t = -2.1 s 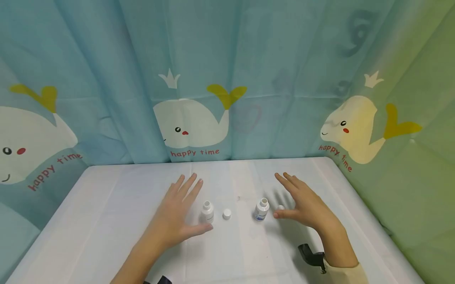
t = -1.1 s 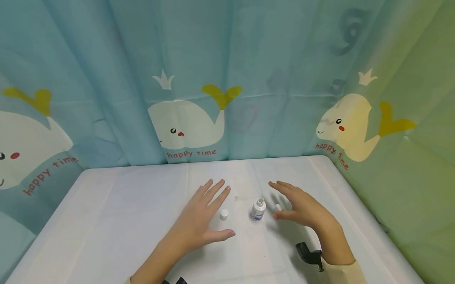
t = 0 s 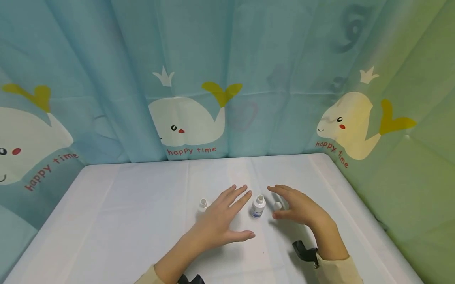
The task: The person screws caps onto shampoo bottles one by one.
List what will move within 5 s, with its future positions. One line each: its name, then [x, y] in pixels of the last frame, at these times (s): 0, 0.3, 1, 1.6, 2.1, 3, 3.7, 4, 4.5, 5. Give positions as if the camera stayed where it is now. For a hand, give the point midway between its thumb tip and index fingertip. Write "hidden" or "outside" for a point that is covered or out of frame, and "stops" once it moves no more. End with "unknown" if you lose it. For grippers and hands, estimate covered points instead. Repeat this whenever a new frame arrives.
small white bottle with blue label: [259, 207] [259, 207] [259, 207] [259, 207] [259, 206] [259, 206] [249, 206] [245, 204] [243, 206] [240, 207]
small white screw cap: [278, 205] [278, 205] [278, 205] [278, 205] [278, 205] [277, 205] [268, 199] [267, 200] [264, 199] [259, 198]
left hand: [253, 214] [256, 212] [260, 207] [262, 203] [262, 202] [261, 208] [253, 207] [248, 205] [247, 207] [244, 209]
right hand: [272, 202] [272, 203] [271, 206] [270, 207] [270, 208] [275, 207] [265, 203] [264, 203] [263, 202] [260, 201]

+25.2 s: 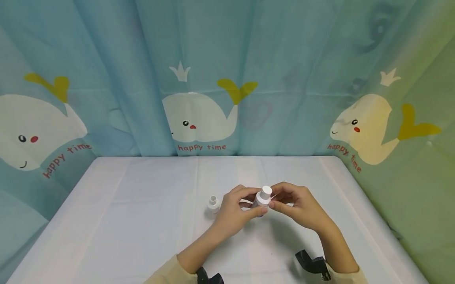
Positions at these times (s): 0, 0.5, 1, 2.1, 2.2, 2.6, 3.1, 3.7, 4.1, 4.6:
left hand: [266, 201] [271, 200] [272, 198] [267, 194] [261, 191] [226, 177] [203, 181] [208, 195] [212, 202] [215, 207]
right hand: [268, 201] [274, 201] [274, 199] [277, 192] [278, 189] [267, 193] [246, 198] [228, 201] [225, 210] [227, 215]

